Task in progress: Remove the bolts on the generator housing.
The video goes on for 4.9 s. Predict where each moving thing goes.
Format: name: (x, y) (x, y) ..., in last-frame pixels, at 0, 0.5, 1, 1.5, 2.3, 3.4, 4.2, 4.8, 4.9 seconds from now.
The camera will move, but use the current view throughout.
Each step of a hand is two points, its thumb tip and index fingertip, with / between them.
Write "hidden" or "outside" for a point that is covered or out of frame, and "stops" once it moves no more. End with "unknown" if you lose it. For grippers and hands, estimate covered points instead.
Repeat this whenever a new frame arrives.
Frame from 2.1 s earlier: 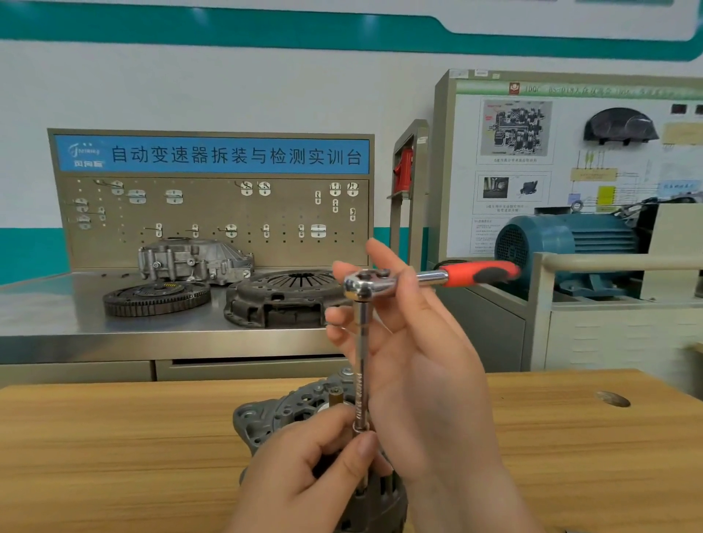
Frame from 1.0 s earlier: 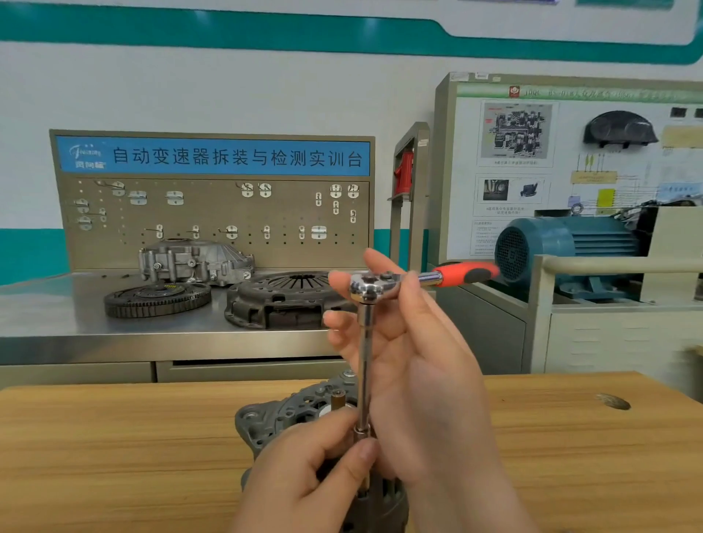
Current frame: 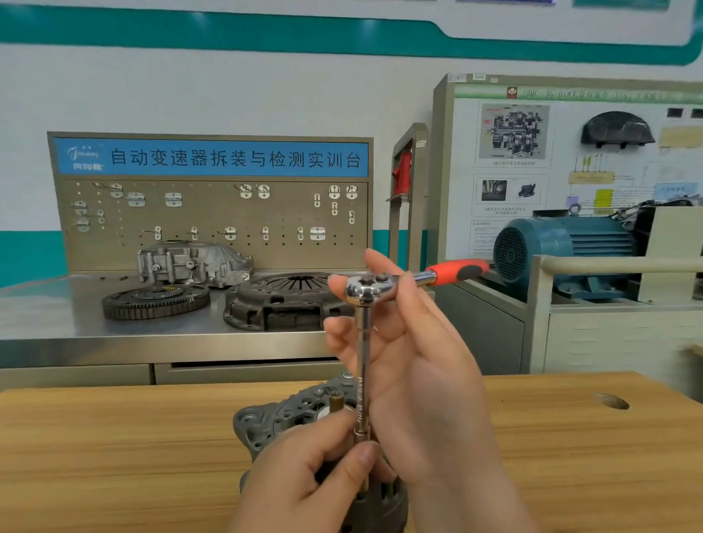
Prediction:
red-handled ratchet wrench with extension and socket: (418, 278) (423, 280) (419, 278) (425, 283) (435, 294) (430, 282) (413, 305) (435, 294) (429, 281)
right hand: (396, 279)/(354, 255) (400, 272)/(353, 259) (394, 272)/(352, 256) (396, 283)/(355, 256) (380, 282)/(351, 243) (409, 270)/(350, 252) (349, 294)/(350, 240) (382, 278)/(346, 243) (406, 274)/(346, 258)

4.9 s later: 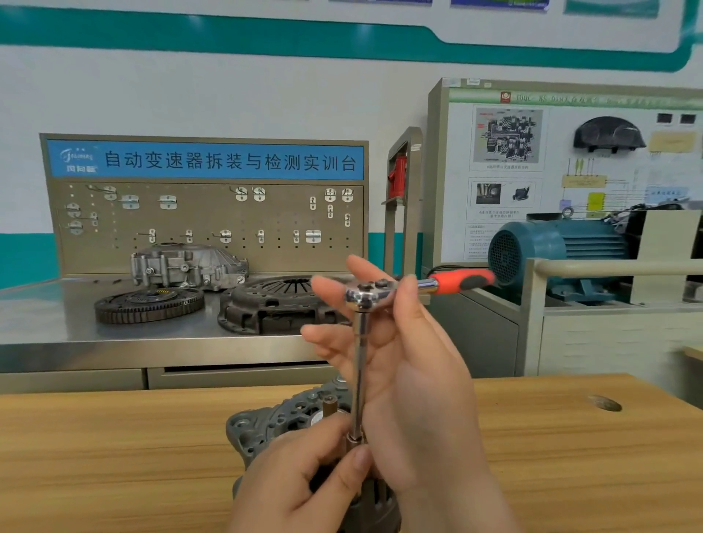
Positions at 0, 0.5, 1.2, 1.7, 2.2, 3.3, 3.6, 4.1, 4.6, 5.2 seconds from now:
red-handled ratchet wrench with extension and socket: (421, 286) (421, 287) (422, 303) (412, 294) (421, 296) (407, 313) (420, 288) (413, 285) (425, 290) (421, 291)
right hand: (397, 279)/(339, 262) (401, 287)/(338, 264) (348, 288)/(333, 253) (345, 291)/(325, 259) (356, 288)/(339, 256) (336, 292)/(308, 268) (397, 279)/(350, 259) (391, 281)/(342, 260) (399, 284)/(360, 262) (380, 294)/(346, 255)

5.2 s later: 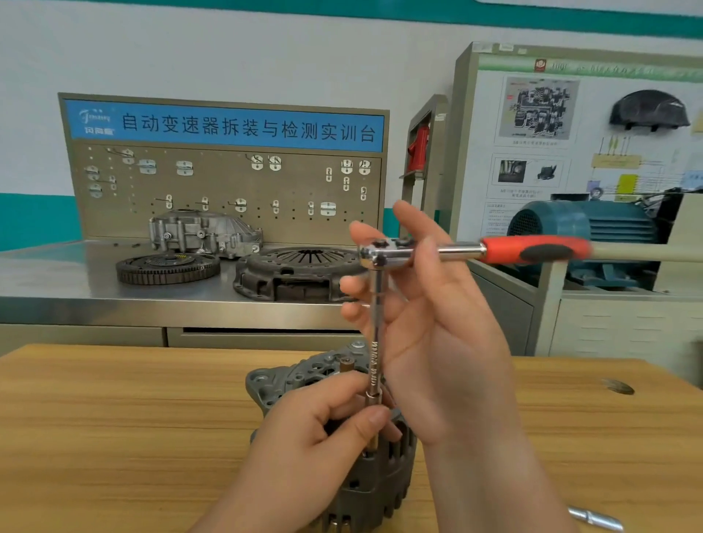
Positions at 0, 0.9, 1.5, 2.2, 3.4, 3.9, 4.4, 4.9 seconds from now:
red-handled ratchet wrench with extension and socket: (453, 252) (452, 249) (449, 249) (378, 193) (427, 225) (392, 213) (382, 212) (399, 234)
grey metal generator: (337, 434) (337, 434) (337, 434) (337, 434) (337, 434) (345, 438) (352, 444) (357, 448)
long steel bolt: hidden hidden hidden (369, 450) outside stops
left hand: (392, 412)/(399, 387) (391, 403)/(404, 400) (386, 394)/(407, 382) (334, 353)/(355, 363) (353, 381)/(383, 396) (334, 368)/(362, 382) (338, 368)/(362, 379) (339, 384)/(364, 393)
right hand: (414, 250)/(379, 208) (429, 240)/(363, 227) (423, 234)/(372, 219) (357, 460)/(367, 438) (470, 520)/(467, 516) (405, 429)/(392, 358) (409, 474)/(399, 406) (405, 515)/(369, 464)

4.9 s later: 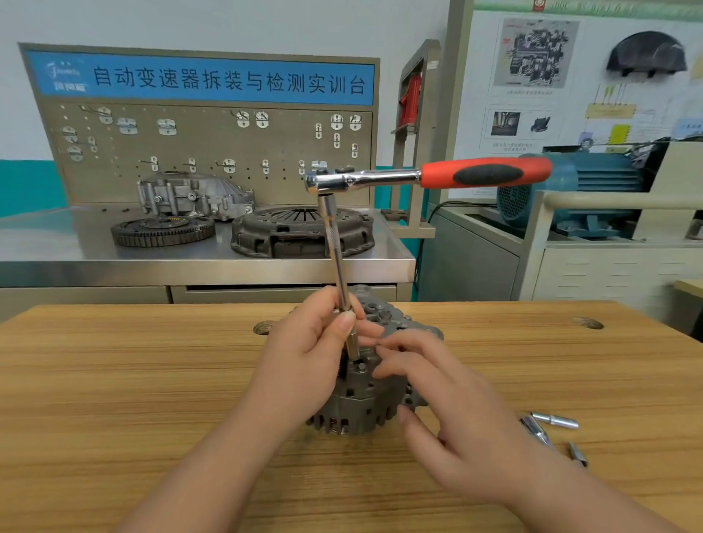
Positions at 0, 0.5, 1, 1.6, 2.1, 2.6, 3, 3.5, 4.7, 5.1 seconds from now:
red-handled ratchet wrench with extension and socket: (391, 177) (423, 197) (430, 205) (448, 205) (455, 204) (465, 202) (459, 197) (423, 190) (414, 197) (434, 208)
grey metal generator: (358, 365) (348, 363) (348, 363) (348, 363) (348, 357) (352, 355) (350, 355) stops
left hand: (341, 313)/(363, 318) (358, 318)/(378, 322) (365, 325)/(375, 327) (380, 334)/(381, 330) (393, 357)/(371, 357) (394, 358)/(374, 362) (391, 358)/(373, 349) (390, 356)/(371, 351) (367, 318)/(358, 353) (370, 321)/(355, 358)
right hand: (399, 408)/(368, 372) (395, 315)/(393, 263) (392, 183)/(367, 183) (390, 180)/(374, 192) (370, 193)/(369, 196) (380, 192)/(385, 199) (372, 188)/(383, 196) (345, 200)/(364, 205) (353, 189)/(350, 198) (344, 185)/(335, 199)

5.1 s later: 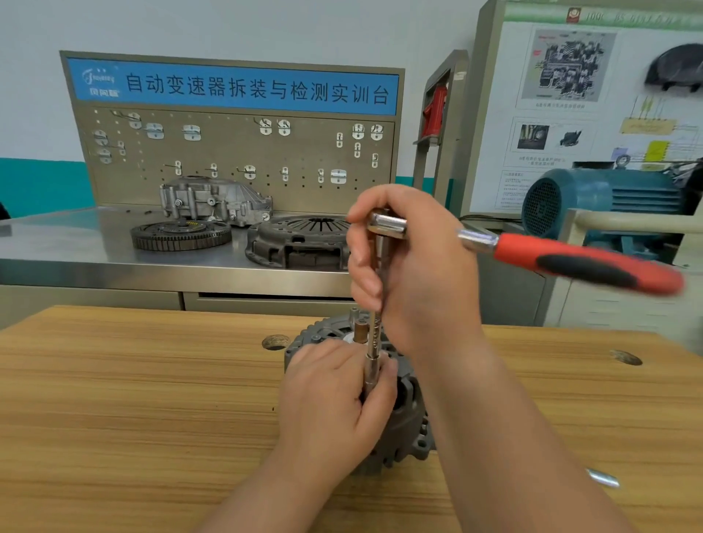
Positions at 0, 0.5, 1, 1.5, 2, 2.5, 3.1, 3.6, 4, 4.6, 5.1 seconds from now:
red-handled ratchet wrench with extension and socket: (466, 236) (439, 219) (446, 223) (430, 217) (434, 219) (431, 218) (453, 223) (450, 228) (448, 216) (454, 229) (445, 235)
left hand: (386, 356)/(367, 395) (374, 355)/(366, 388) (379, 348)/(377, 364) (386, 349)/(388, 364) (392, 347)/(391, 370) (389, 343)/(385, 372) (394, 345)/(385, 372) (391, 347)/(385, 369) (392, 348)/(395, 371) (396, 351)/(398, 360) (391, 344)/(399, 365)
right hand: (364, 208)/(354, 224) (410, 192)/(366, 200) (427, 204)/(380, 183) (424, 208)/(371, 187) (428, 214)/(381, 182) (431, 215)/(378, 195) (407, 208)/(390, 180) (396, 215)/(385, 180) (425, 205)/(385, 181) (405, 213)/(391, 177) (389, 219)/(385, 177)

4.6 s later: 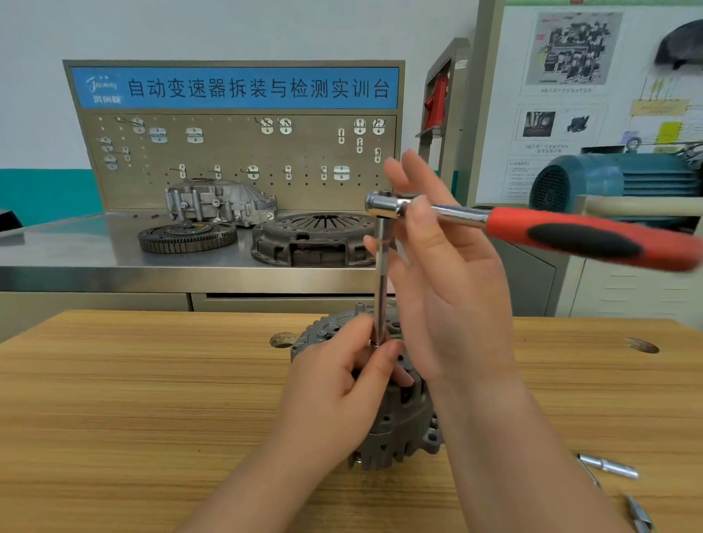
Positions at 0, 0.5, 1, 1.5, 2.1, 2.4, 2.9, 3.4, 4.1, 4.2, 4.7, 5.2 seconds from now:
left hand: (401, 343)/(405, 352) (396, 336)/(406, 358) (401, 344)/(410, 346) (398, 344)/(413, 332) (392, 332)/(402, 337) (397, 335)/(408, 335) (397, 337)/(410, 338) (395, 339)/(405, 349) (399, 340)/(406, 345) (398, 340)/(405, 343) (399, 340)/(404, 344) (398, 331)/(402, 353)
right hand: (405, 199)/(390, 163) (388, 206)/(383, 163) (402, 206)/(385, 165) (393, 199)/(387, 157) (432, 189)/(377, 170) (399, 206)/(386, 161) (404, 202)/(386, 165) (418, 191)/(391, 165) (417, 189)/(389, 166) (399, 203)/(385, 165) (405, 199)/(384, 165) (407, 198)/(388, 163)

